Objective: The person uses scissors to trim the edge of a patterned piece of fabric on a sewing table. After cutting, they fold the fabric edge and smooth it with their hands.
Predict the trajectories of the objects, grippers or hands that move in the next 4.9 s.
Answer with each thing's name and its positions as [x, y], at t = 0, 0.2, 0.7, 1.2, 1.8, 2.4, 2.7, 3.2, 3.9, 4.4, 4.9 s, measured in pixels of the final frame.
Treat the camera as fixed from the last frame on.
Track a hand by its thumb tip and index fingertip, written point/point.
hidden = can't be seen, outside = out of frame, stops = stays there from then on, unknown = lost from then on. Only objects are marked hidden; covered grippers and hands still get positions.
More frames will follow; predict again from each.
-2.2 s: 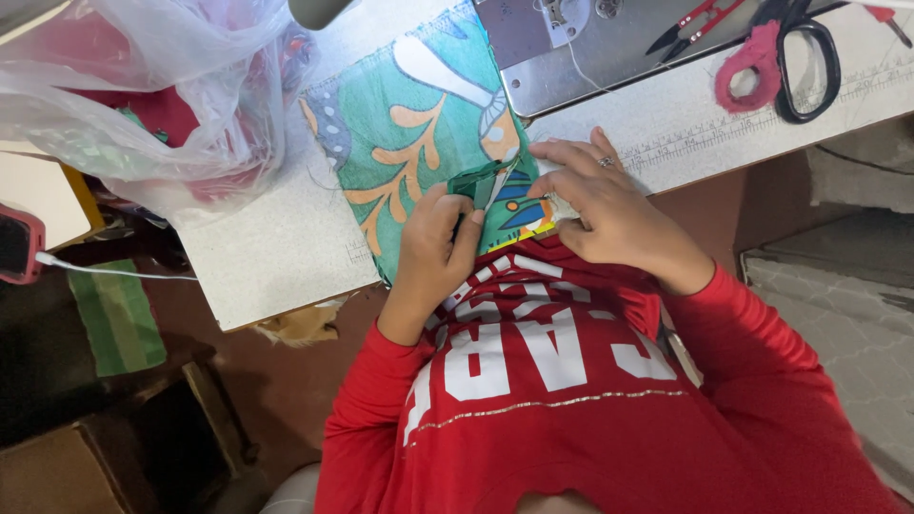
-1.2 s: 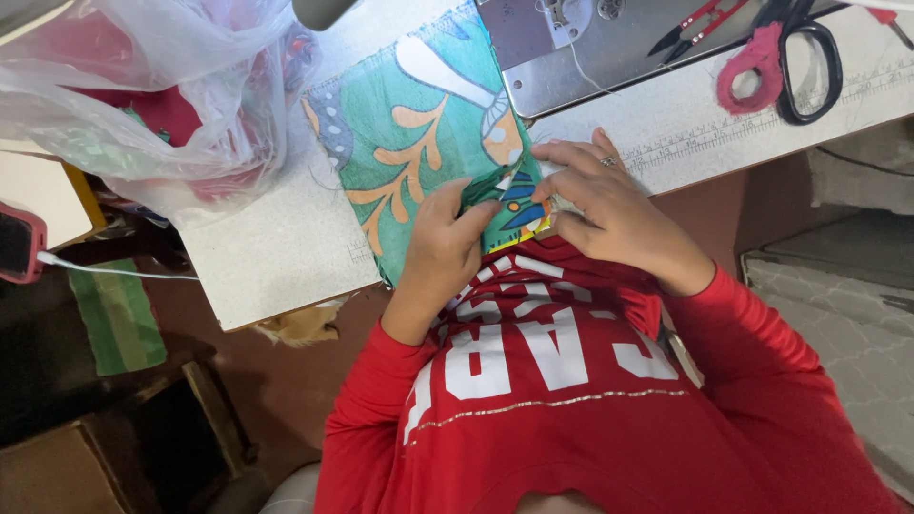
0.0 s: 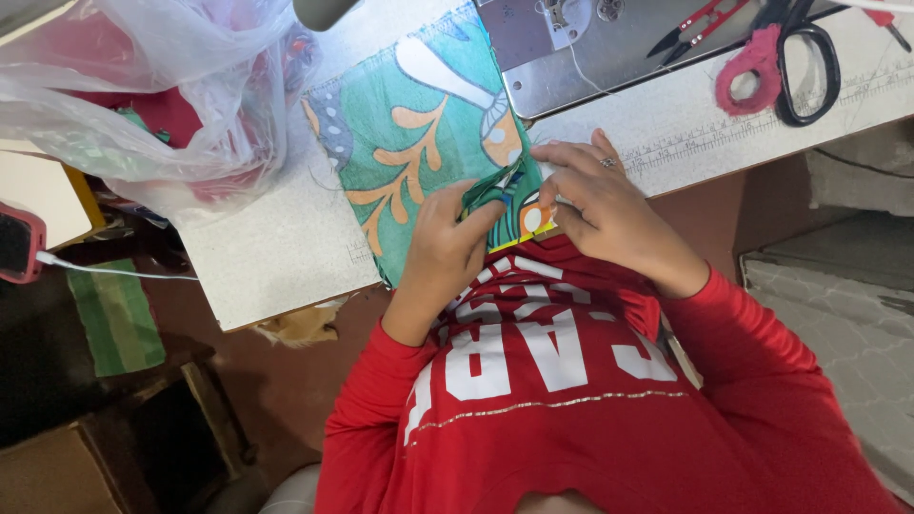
left hand: [480, 216]/[503, 206] [483, 216]/[503, 211] [518, 237]/[503, 208] [517, 238]/[502, 206] [521, 241]/[502, 208] [518, 234]/[505, 208] [520, 236]/[505, 208] [523, 237]/[505, 208] [522, 237]/[505, 208] [522, 237]/[505, 207] [520, 216]/[515, 208]

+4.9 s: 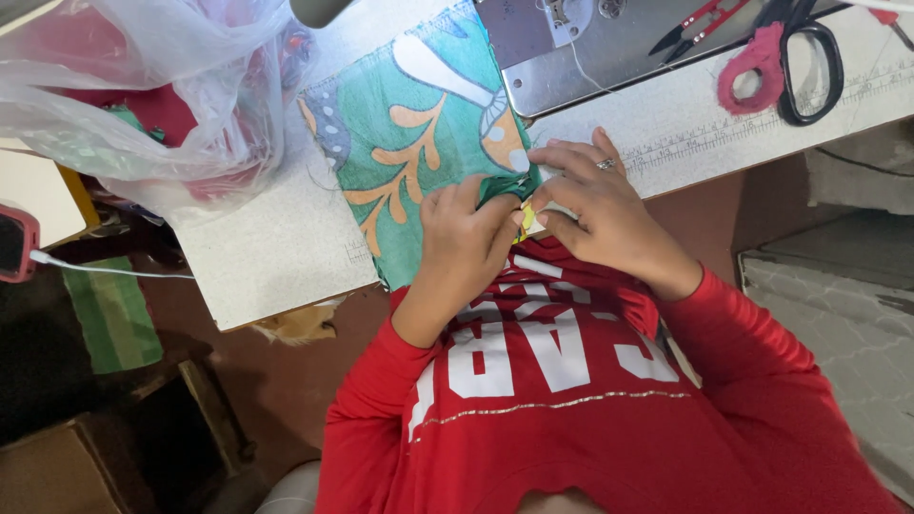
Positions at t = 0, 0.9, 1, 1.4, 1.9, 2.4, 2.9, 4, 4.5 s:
left hand: [520, 216]/[514, 208] [517, 211]/[513, 212] [513, 207]/[509, 211] [470, 195]/[478, 203] [482, 199]/[483, 200] [526, 232]/[494, 188] [452, 204]/[440, 190] [482, 215]/[470, 200] [505, 226]/[493, 208]
right hand: [536, 215]/[532, 207] [537, 216]/[527, 198] [540, 216]/[526, 199] [544, 214]/[531, 206] [533, 211]/[538, 204] [529, 205]/[542, 198] [527, 213]/[541, 206] [527, 215]/[525, 177] [525, 219]/[526, 182]

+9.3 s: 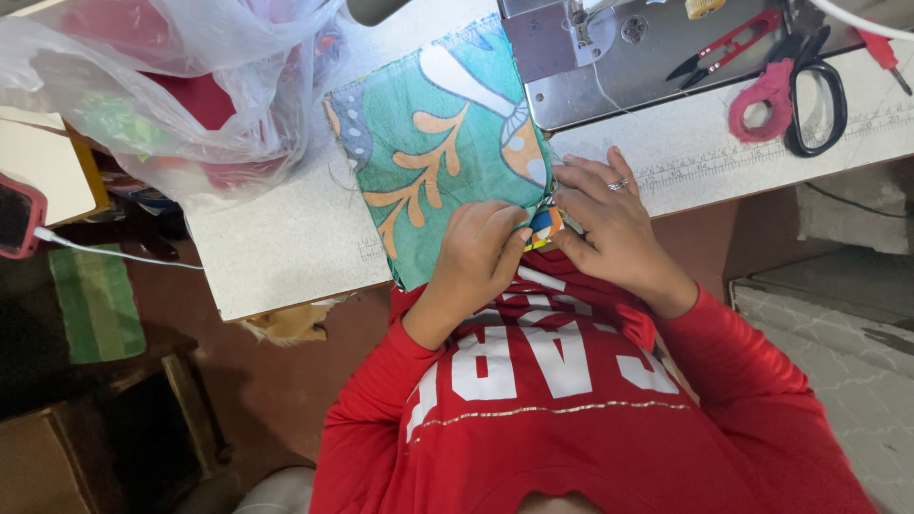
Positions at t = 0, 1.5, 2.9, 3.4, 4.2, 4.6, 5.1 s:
left hand: [527, 231]/[528, 216] [526, 228]/[526, 213] [511, 221]/[514, 204] [512, 223]/[516, 205] [520, 230]/[512, 207] [513, 233]/[517, 209] [509, 239]/[519, 216]
right hand: [545, 230]/[554, 206] [544, 230]/[553, 206] [549, 233]/[561, 218] [551, 241]/[562, 232] [546, 242]/[548, 230] [548, 239]/[540, 217] [549, 239]/[542, 209]

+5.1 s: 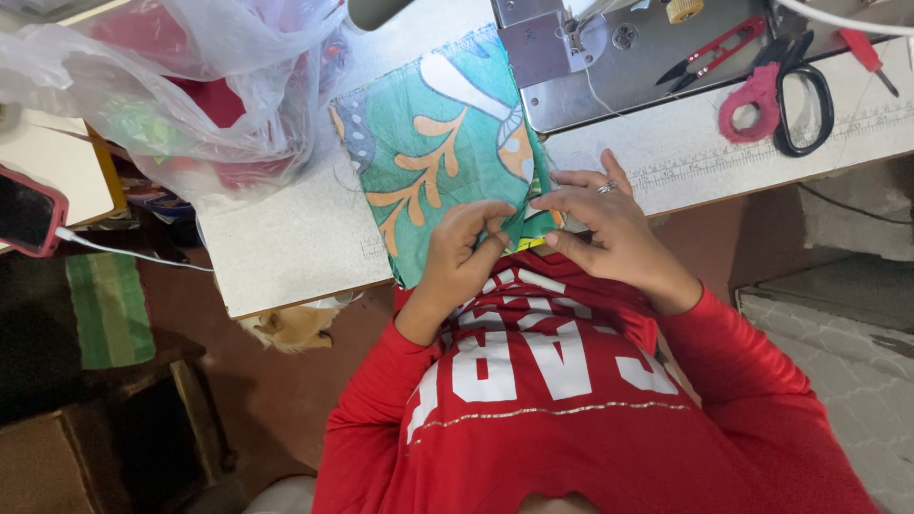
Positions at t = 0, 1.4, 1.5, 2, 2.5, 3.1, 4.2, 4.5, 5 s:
left hand: [505, 235]/[514, 213] [531, 239]/[516, 221] [531, 239]/[514, 221] [534, 240]/[522, 216] [539, 254]/[532, 207] [531, 245]/[530, 208] [514, 229]/[519, 208] [517, 232]/[522, 211] [521, 234]/[524, 219]
right hand: [544, 236]/[537, 207] [543, 237]/[537, 208] [543, 237]/[537, 208] [543, 239]/[537, 208] [551, 237]/[541, 211] [553, 236]/[544, 213] [565, 223]/[559, 205] stops

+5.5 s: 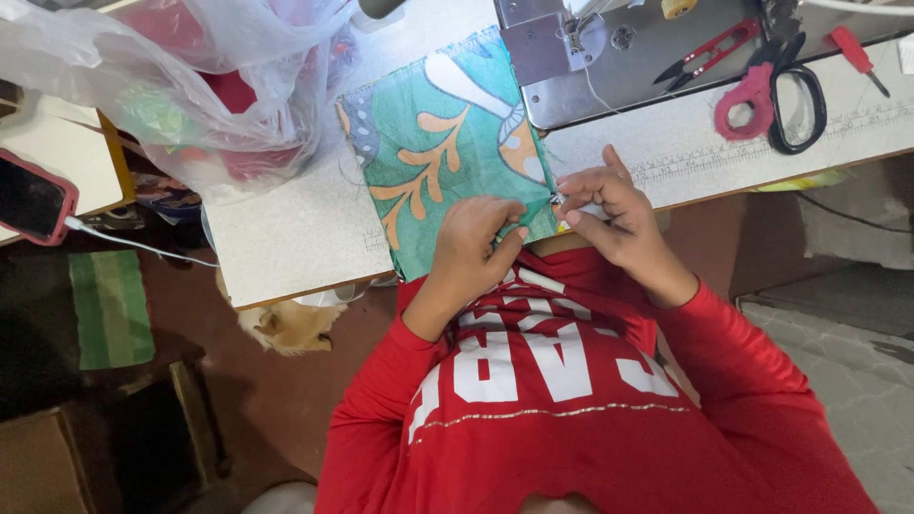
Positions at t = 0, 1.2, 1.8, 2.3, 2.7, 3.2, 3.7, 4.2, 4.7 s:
left hand: [524, 228]/[526, 214] [489, 210]/[501, 187] [507, 215]/[513, 192] [536, 235]/[528, 212] [533, 231]/[529, 218] [517, 225]/[531, 214] [509, 226]/[531, 212] stops
right hand: [567, 211]/[561, 195] [557, 220]/[546, 209] [549, 217]/[551, 220] stops

